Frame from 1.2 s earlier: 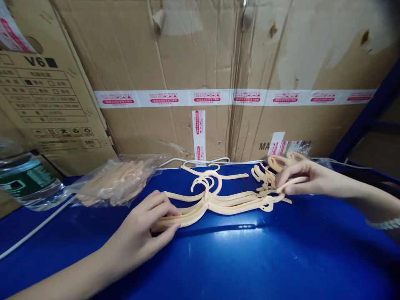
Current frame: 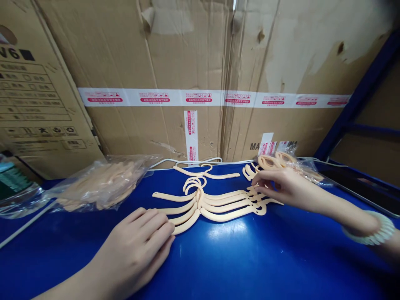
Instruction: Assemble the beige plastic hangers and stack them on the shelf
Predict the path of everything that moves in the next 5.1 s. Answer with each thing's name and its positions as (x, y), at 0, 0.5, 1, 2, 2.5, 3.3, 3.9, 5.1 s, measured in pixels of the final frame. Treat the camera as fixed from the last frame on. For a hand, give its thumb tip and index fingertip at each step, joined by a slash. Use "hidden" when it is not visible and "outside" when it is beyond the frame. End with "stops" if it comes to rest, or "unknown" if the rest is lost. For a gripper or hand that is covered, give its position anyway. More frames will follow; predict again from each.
small beige hanger end hook: hidden hidden hidden hidden (259, 179) (257, 181) (265, 167) (272, 164)
stack of beige plastic hangers: (202, 206) (202, 206) (203, 206) (204, 210) (206, 215) stops
left hand: (169, 235)/(173, 238) (167, 230)/(167, 229) (186, 237)/(181, 197) (182, 232)/(184, 206) (176, 221)/(178, 199) (173, 215)/(174, 197) (173, 217)/(177, 200) (186, 171)/(187, 172)
right hand: (256, 190)/(254, 191) (264, 173)/(264, 177) (239, 206)/(230, 185) (272, 175)/(259, 174) (266, 185)/(252, 186) (263, 187)/(253, 189) (273, 169)/(263, 166) (264, 181)/(277, 171)

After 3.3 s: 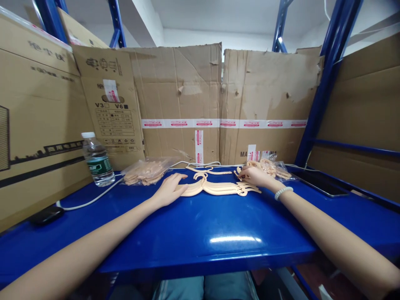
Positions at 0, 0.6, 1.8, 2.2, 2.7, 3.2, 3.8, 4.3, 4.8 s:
beige plastic hanger: (209, 172) (209, 172) (209, 168) (208, 162) (204, 175) (202, 176) (204, 178) (203, 176) (205, 179)
small beige hanger end hook: (241, 174) (240, 160) (244, 159) (253, 162) (242, 171) stops
left hand: (187, 185)/(188, 178) (187, 184)/(189, 179) (195, 167)/(196, 168) (195, 164)/(194, 163) (191, 184)/(194, 181) (191, 185)/(193, 183) stops
right hand: (245, 177)/(239, 180) (242, 159)/(240, 160) (239, 168)/(249, 164) (241, 167)/(247, 165) (237, 177)/(240, 177) (234, 178)/(237, 178) (232, 179)/(237, 180) (230, 179)/(235, 179) (232, 181)/(238, 178)

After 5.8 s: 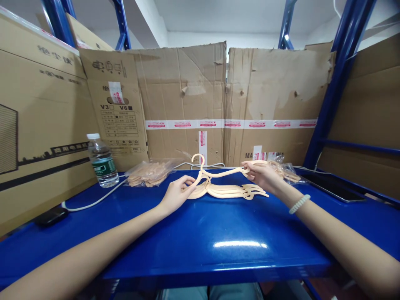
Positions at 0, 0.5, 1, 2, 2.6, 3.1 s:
beige plastic hanger: (203, 172) (208, 186) (209, 190) (208, 189) (212, 184) (213, 183)
small beige hanger end hook: (251, 167) (257, 187) (256, 193) (258, 191) hidden hidden
left hand: (196, 185)/(197, 183) (191, 196)/(190, 197) (187, 200)/(187, 202) (196, 199)/(195, 187) (192, 195)/(196, 186) (188, 193)/(195, 187)
right hand: (246, 165)/(243, 165) (259, 188)/(256, 186) (255, 195)/(256, 192) (224, 199)/(219, 186) (228, 192)/(223, 182) (229, 192)/(224, 181)

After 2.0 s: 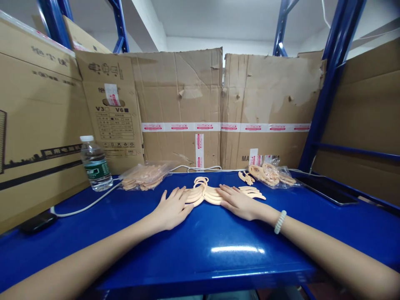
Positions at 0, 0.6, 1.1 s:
left hand: (192, 203)/(191, 191) (188, 199)/(193, 190) (184, 196)/(192, 190)
right hand: (220, 203)/(215, 189) (225, 195)/(220, 185) (226, 195)/(220, 185)

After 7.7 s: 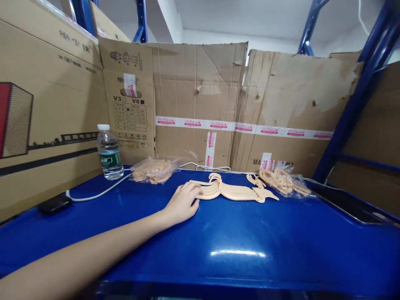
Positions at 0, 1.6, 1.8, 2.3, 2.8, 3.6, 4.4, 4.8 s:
beige plastic hanger: (219, 188) (219, 188) (219, 188) (219, 188) (219, 188) (220, 183) (230, 181) (232, 181)
small beige hanger end hook: (255, 180) (254, 181) (253, 180) (229, 180) (199, 190) (181, 179) (182, 178) (191, 181)
left hand: (197, 201)/(204, 197) (198, 201)/(206, 197) (199, 202)/(207, 197) (212, 206)/(216, 200) (203, 188)/(202, 193) (194, 186)/(191, 182) (193, 182)/(191, 182) (197, 185)/(192, 184)

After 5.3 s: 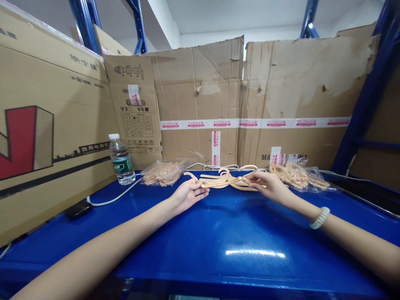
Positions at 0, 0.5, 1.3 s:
beige plastic hanger: (238, 179) (238, 179) (238, 169)

